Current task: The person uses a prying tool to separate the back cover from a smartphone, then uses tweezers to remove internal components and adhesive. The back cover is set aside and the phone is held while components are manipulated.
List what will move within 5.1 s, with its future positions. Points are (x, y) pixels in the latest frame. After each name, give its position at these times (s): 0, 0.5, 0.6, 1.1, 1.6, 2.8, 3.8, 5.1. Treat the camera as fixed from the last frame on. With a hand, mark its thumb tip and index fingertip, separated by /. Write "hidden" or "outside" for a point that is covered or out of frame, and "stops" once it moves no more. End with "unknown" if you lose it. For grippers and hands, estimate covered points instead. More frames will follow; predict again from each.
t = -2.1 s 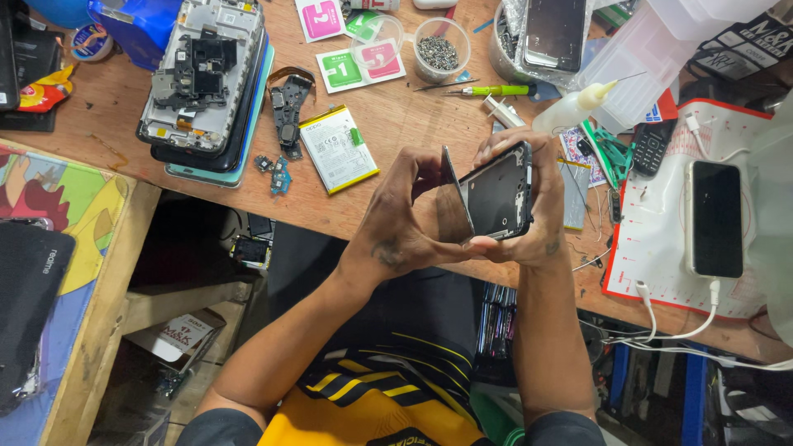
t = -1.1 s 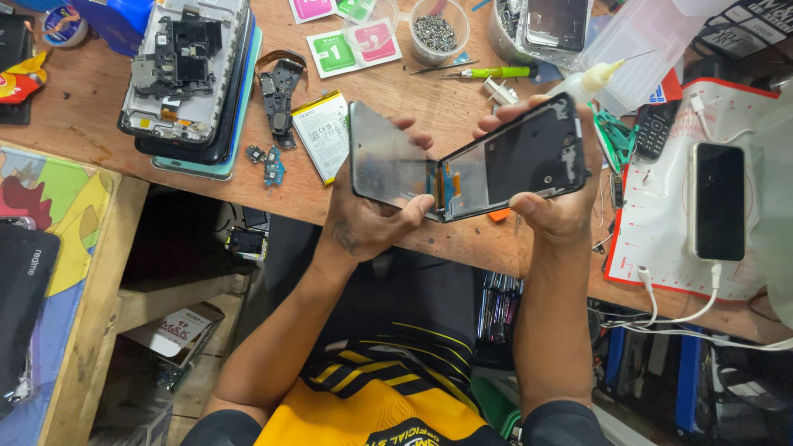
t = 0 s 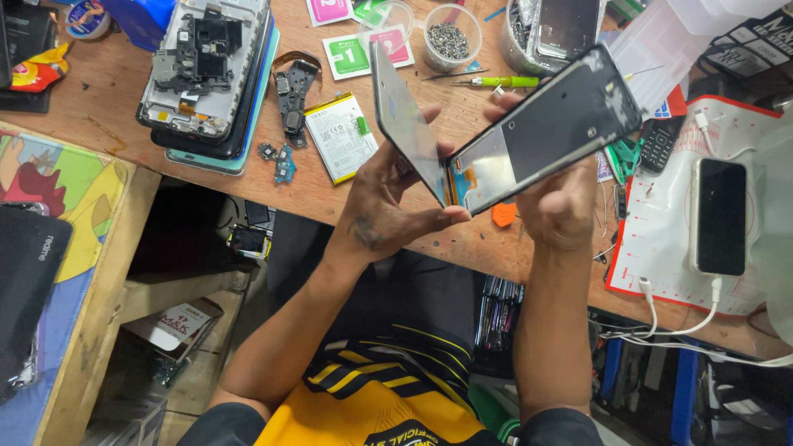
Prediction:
black and silver phone frame: (540, 134) (547, 120) (543, 122) (524, 133) (524, 129) (439, 114) (457, 132) (431, 154)
phone screen panel with flex cable: (408, 124) (398, 122) (399, 122) (395, 117) (393, 108) (379, 90) (414, 105) (349, 149)
left hand: (465, 225)/(431, 113) (458, 228)/(432, 111) (456, 225)/(434, 117) (436, 212)/(423, 120) (425, 182)/(426, 128) (399, 161)/(425, 138) (445, 183)/(425, 121) (321, 181)/(374, 167)
right hand: (555, 204)/(543, 91) (471, 219)/(494, 105) (467, 217)/(493, 105) (465, 234)/(472, 116) (487, 223)/(468, 120) (444, 224)/(453, 128) (451, 227)/(447, 126) (479, 190)/(474, 155)

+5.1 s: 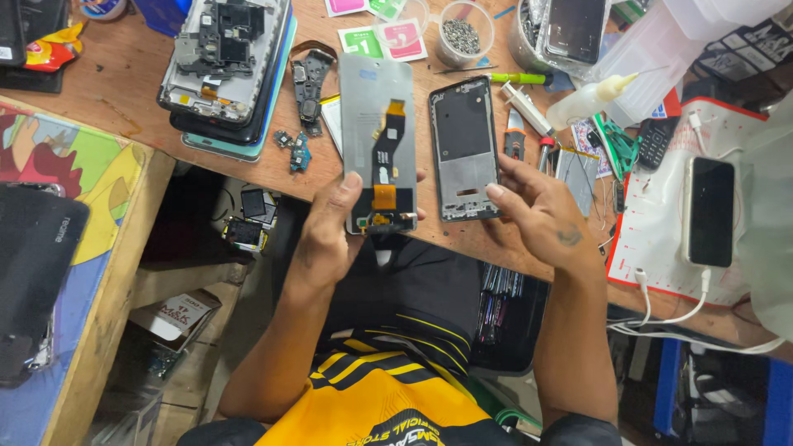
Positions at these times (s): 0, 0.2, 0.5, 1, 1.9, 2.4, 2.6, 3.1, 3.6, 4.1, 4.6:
black and silver phone frame: (466, 149) (279, 168) (279, 168) (279, 168) (279, 168) (279, 168) (279, 168) (498, 137) (470, 166) (461, 165) (454, 162)
phone screen panel with flex cable: (378, 144) (397, 153) (436, 180) (451, 187) (555, 207) hidden hidden hidden hidden hidden hidden
metal tweezers: hidden hidden hidden (574, 166) (574, 166) (574, 166) (574, 166) (574, 166) (574, 166) (574, 166) (533, 205)
left hand: (351, 172)/(399, 162) (369, 189)/(414, 181) (410, 218)/(429, 199) (433, 222)/(450, 222) (425, 182)/(428, 160) (505, 213)/(519, 196) (480, 205)/(492, 186) (459, 197)/(453, 156) (454, 189)/(420, 133) (449, 185)/(416, 139) (449, 178)/(404, 130)
right hand: (494, 190)/(488, 157) (501, 197)/(511, 159) (470, 223)/(470, 202) (471, 233)/(475, 216) (558, 208)/(560, 203) (585, 289)/(582, 279) (547, 275)/(548, 256) (484, 202)/(497, 177) (505, 215)/(514, 195) (555, 220)/(571, 205) (526, 247)/(520, 227)

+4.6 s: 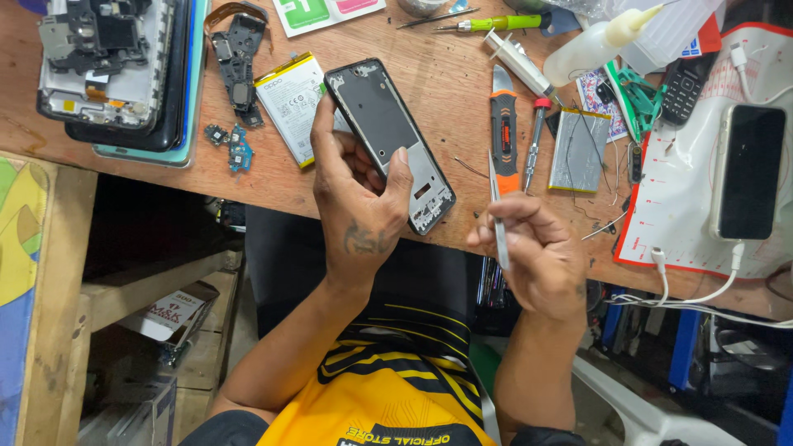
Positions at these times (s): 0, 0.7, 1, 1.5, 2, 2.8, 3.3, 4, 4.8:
black and silver phone frame: (389, 145) (369, 115) (359, 111) (359, 118) (361, 116) (374, 109) (371, 118) (383, 137) (379, 135)
metal tweezers: (498, 213) (446, 231) (455, 227) (450, 240) (454, 243) (453, 237) (457, 242) (459, 256) (450, 237)
left hand: (400, 155)/(329, 94) (405, 175)/(331, 86) (387, 182)/(375, 112) (399, 170)/(378, 150) (401, 167)/(378, 153) (413, 168)/(390, 157) (413, 173)/(392, 138) (426, 218)/(424, 165) (422, 213)/(421, 167)
right hand: (507, 235)/(501, 209) (440, 210)/(440, 193) (458, 211)/(460, 195) (451, 220)/(458, 220) (453, 223)/(459, 229) (452, 216)/(455, 221) (451, 217)/(456, 218) (461, 232)/(466, 234) (452, 208)/(454, 208)

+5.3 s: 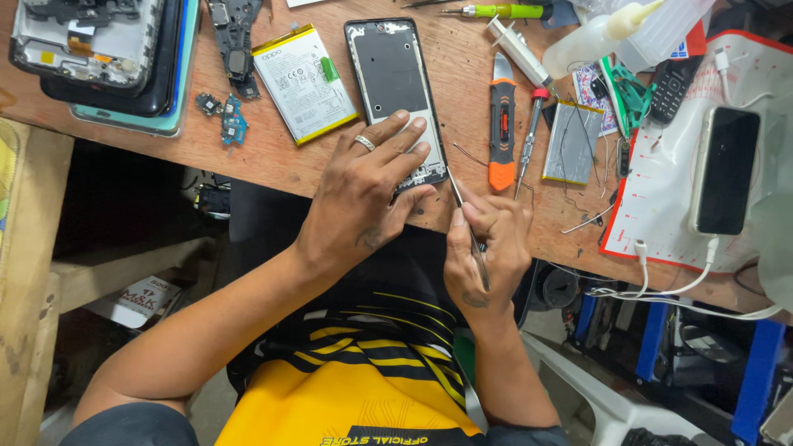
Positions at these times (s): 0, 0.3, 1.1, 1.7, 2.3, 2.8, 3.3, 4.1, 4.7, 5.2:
metal tweezers: (467, 225) (461, 204) (461, 200) (471, 199) (471, 217) (477, 214) (479, 217) (471, 202) (467, 198) (462, 191)
left hand: (426, 192)/(425, 149) (423, 192)/(423, 147) (422, 200)/(425, 157) (425, 207)/(426, 161) (430, 204)/(426, 192) (438, 208)/(430, 194) (424, 208)/(433, 189) (422, 198)/(429, 191) stops
right hand: (461, 210)/(465, 213) (452, 183)/(456, 178) (454, 181)/(461, 176) (464, 180)/(467, 179) (463, 197)/(469, 196) (467, 194)/(471, 198) (471, 197)/(473, 202) (466, 182)/(469, 180) (460, 180)/(468, 178) (457, 172)/(464, 169)

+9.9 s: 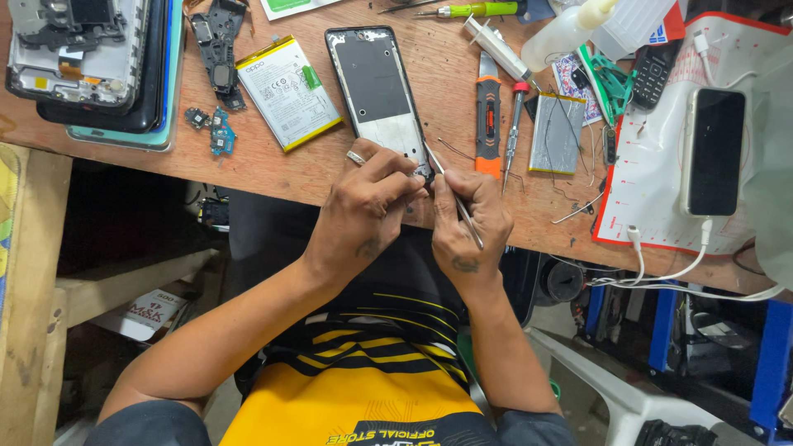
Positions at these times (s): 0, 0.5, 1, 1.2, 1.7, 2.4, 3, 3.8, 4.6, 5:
black and silver phone frame: (378, 109) (381, 109) (373, 104) (376, 107) (391, 93) (409, 98) (410, 100) (406, 103) (400, 142) (396, 145)
metal tweezers: (454, 195) (450, 204) (441, 199) (455, 193) (439, 202) (450, 209) (448, 204) (446, 191) (446, 182) (462, 213)
left hand: (414, 198)/(418, 183) (413, 196)/(416, 186) (412, 193)/(414, 182) (413, 196)/(413, 183) (411, 161)/(389, 109) (410, 155)/(365, 66) (411, 156)/(368, 69) (410, 159)/(366, 72) (405, 147)/(367, 52) (399, 150)/(398, 103)
right hand: (443, 179)/(451, 181) (439, 182)/(449, 188) (433, 185)/(438, 185) (440, 178)/(451, 182) (429, 186)/(438, 187) (439, 191)/(450, 191) (440, 191)/(449, 190) (438, 182)/(446, 178) (436, 169)/(446, 165) (449, 193)/(458, 194)

